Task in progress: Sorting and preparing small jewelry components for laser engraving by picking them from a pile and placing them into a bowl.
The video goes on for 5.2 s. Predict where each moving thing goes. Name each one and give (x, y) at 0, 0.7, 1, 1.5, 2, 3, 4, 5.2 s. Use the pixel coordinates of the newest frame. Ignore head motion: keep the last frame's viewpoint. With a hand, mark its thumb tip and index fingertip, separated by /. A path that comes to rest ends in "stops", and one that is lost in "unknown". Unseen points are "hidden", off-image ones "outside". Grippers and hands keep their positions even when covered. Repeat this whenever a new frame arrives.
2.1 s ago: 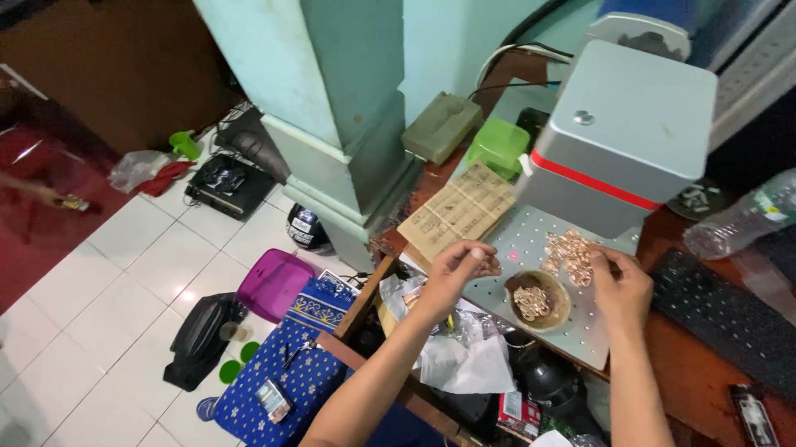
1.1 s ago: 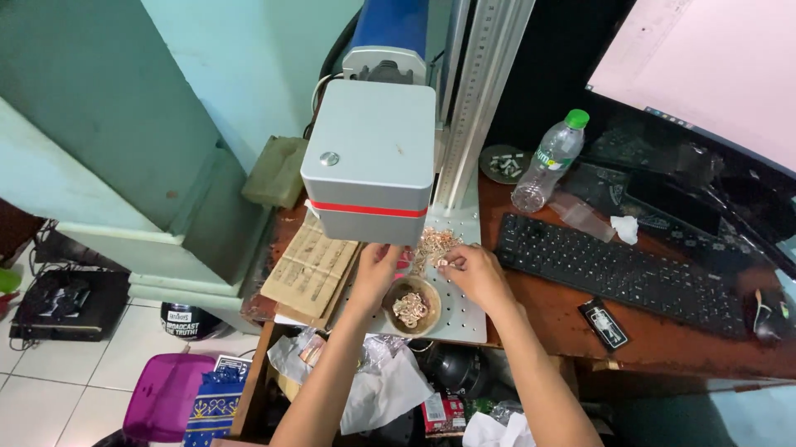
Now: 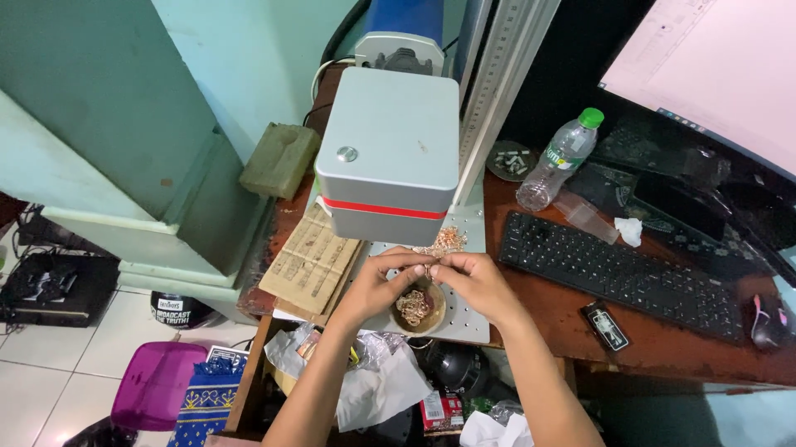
small rose-gold jewelry piece: (427, 269) (409, 254) (411, 259) (414, 264) (423, 262) (425, 258) (390, 248) (386, 252)
left hand: (426, 270)/(435, 258) (414, 256)/(409, 253) (410, 253)/(408, 252) (415, 256)/(414, 254) (428, 272)/(425, 251) (427, 262)/(424, 254) (401, 245)/(403, 250) (400, 244)/(404, 243)
right hand: (432, 269)/(427, 278) (449, 279)/(456, 269) (451, 270)/(450, 266) (434, 282)/(437, 267) (429, 278)/(428, 262) (429, 270)/(427, 255) (452, 244)/(451, 240) (442, 250)/(449, 227)

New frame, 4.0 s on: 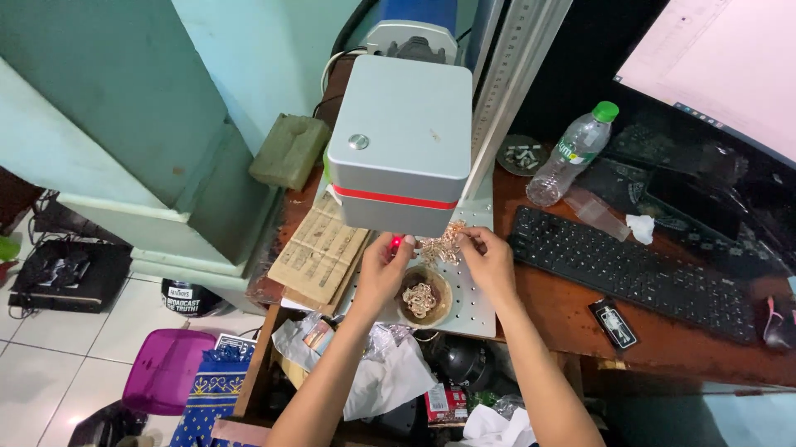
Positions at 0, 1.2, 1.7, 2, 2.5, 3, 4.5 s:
small rose-gold jewelry piece: hidden hidden hidden (448, 237) (432, 254) (435, 254) hidden
crumpled white paper: (388, 382) (388, 382) (388, 382) (388, 382) (388, 382) (388, 382) (372, 387)
left hand: (408, 239)/(411, 244) (407, 238)/(411, 237) (407, 241)/(413, 241) (406, 240)/(412, 240) (434, 262)/(428, 247) (438, 259)/(434, 250) (409, 243)/(411, 254)
right hand: (459, 239)/(458, 235) (450, 245)/(457, 222) (449, 242)/(449, 234) (456, 240)/(456, 231) (437, 248)/(434, 246) (449, 248)/(445, 248) (349, 357)/(366, 348)

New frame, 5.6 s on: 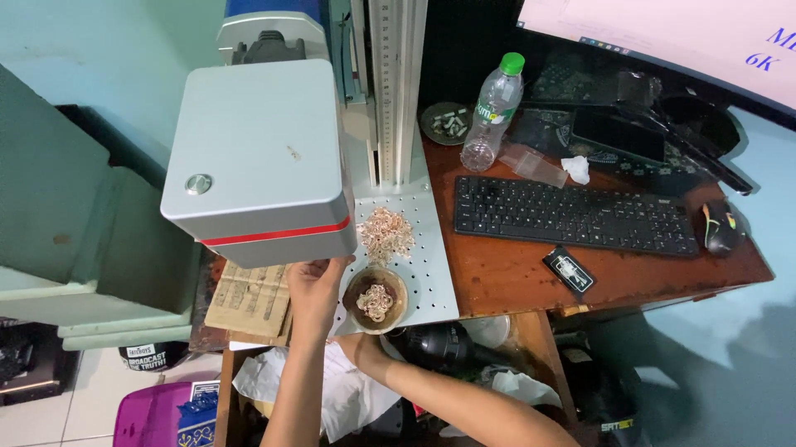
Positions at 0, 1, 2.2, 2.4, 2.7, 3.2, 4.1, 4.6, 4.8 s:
small rose-gold jewelry piece: hidden hidden hidden hidden hidden hidden (399, 247) (377, 268) (377, 269)
left hand: (349, 247)/(353, 252) (355, 254)/(350, 265) (380, 282)/(379, 260) (379, 283)/(378, 262) (341, 247)/(339, 236) (330, 245)/(336, 232) (338, 249)/(343, 244) (377, 277)/(372, 267) (382, 283)/(374, 265)
right hand: (347, 331)/(347, 326) (382, 411)/(362, 412) (383, 256)/(381, 261) (384, 257)/(381, 263) (385, 265)/(381, 266) (399, 262)/(403, 247) (400, 257)/(402, 249) (383, 277)/(376, 264) (386, 270)/(382, 254)

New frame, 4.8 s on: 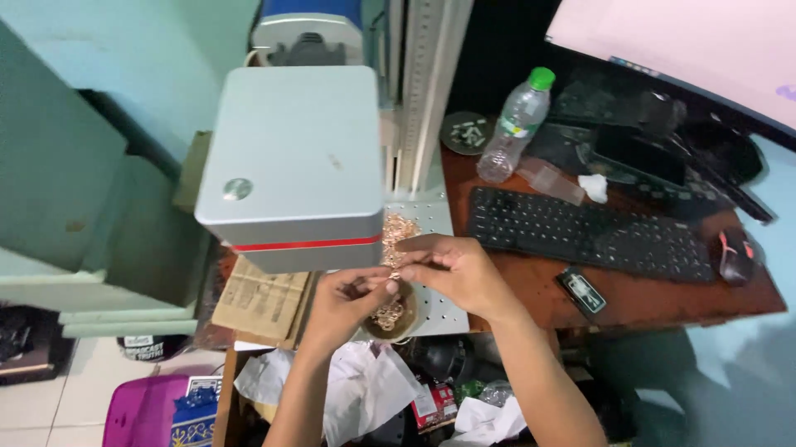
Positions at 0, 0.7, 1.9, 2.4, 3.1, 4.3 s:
small rose-gold jewelry piece: (394, 274) (405, 283) (396, 272) (409, 282) (409, 283) hidden
left hand: (399, 289)/(391, 270) (400, 292)/(404, 279) (392, 281)/(393, 286) (401, 291)/(398, 284) (401, 292)/(399, 285) (341, 260)/(344, 252)
right hand: (405, 276)/(402, 259) (409, 275)/(399, 267) (420, 245)/(406, 252) (413, 264)/(401, 266) (415, 267)/(405, 257) (406, 266)/(403, 253)

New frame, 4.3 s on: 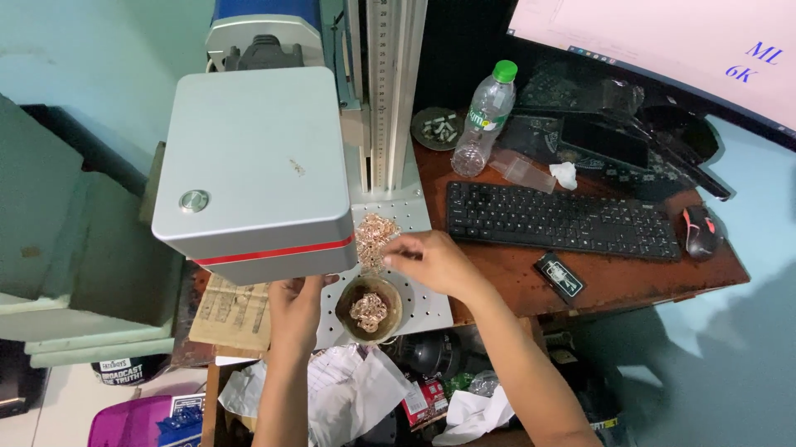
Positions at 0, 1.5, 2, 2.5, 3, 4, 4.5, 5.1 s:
small rose-gold jewelry piece: hidden hidden hidden (380, 254) (368, 265) (376, 268) (370, 263) (368, 269)
left hand: (320, 264)/(323, 255) (326, 250)/(332, 259) (329, 250)/(336, 258) (348, 269)/(348, 259) (376, 278)/(369, 260) (369, 283)/(367, 266) (364, 274)/(359, 258) (360, 280)/(361, 272)
right hand: (386, 265)/(383, 252) (395, 255)/(397, 248) (395, 255)/(390, 247) (384, 262)/(384, 251) (373, 268)/(365, 251) (379, 266)/(371, 254) (378, 269)/(368, 252) (380, 268)/(375, 259)

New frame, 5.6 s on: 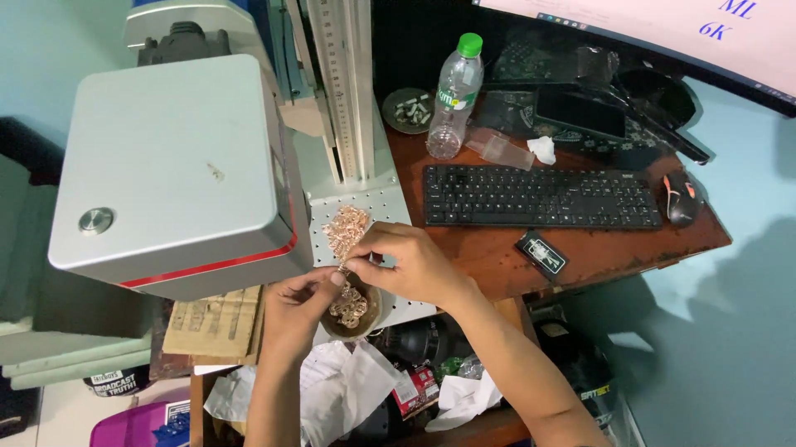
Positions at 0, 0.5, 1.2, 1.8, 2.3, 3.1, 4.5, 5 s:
small rose-gold jewelry piece: (342, 267) (356, 302) (370, 269) (326, 276) (339, 280) hidden hidden hidden
left hand: (346, 278)/(344, 271) (355, 311)/(360, 307) (333, 303)/(334, 278) (324, 286)/(311, 270) (333, 287)/(324, 279) (289, 258)/(300, 259) (298, 257)/(314, 265) (298, 259)/(313, 267)
right hand: (348, 261)/(344, 260) (357, 285)/(356, 292) (369, 254)/(364, 258) (335, 287)/(329, 278) (346, 277)/(346, 272) (358, 269)/(348, 250) (365, 257)/(368, 245) (373, 259)/(368, 248)

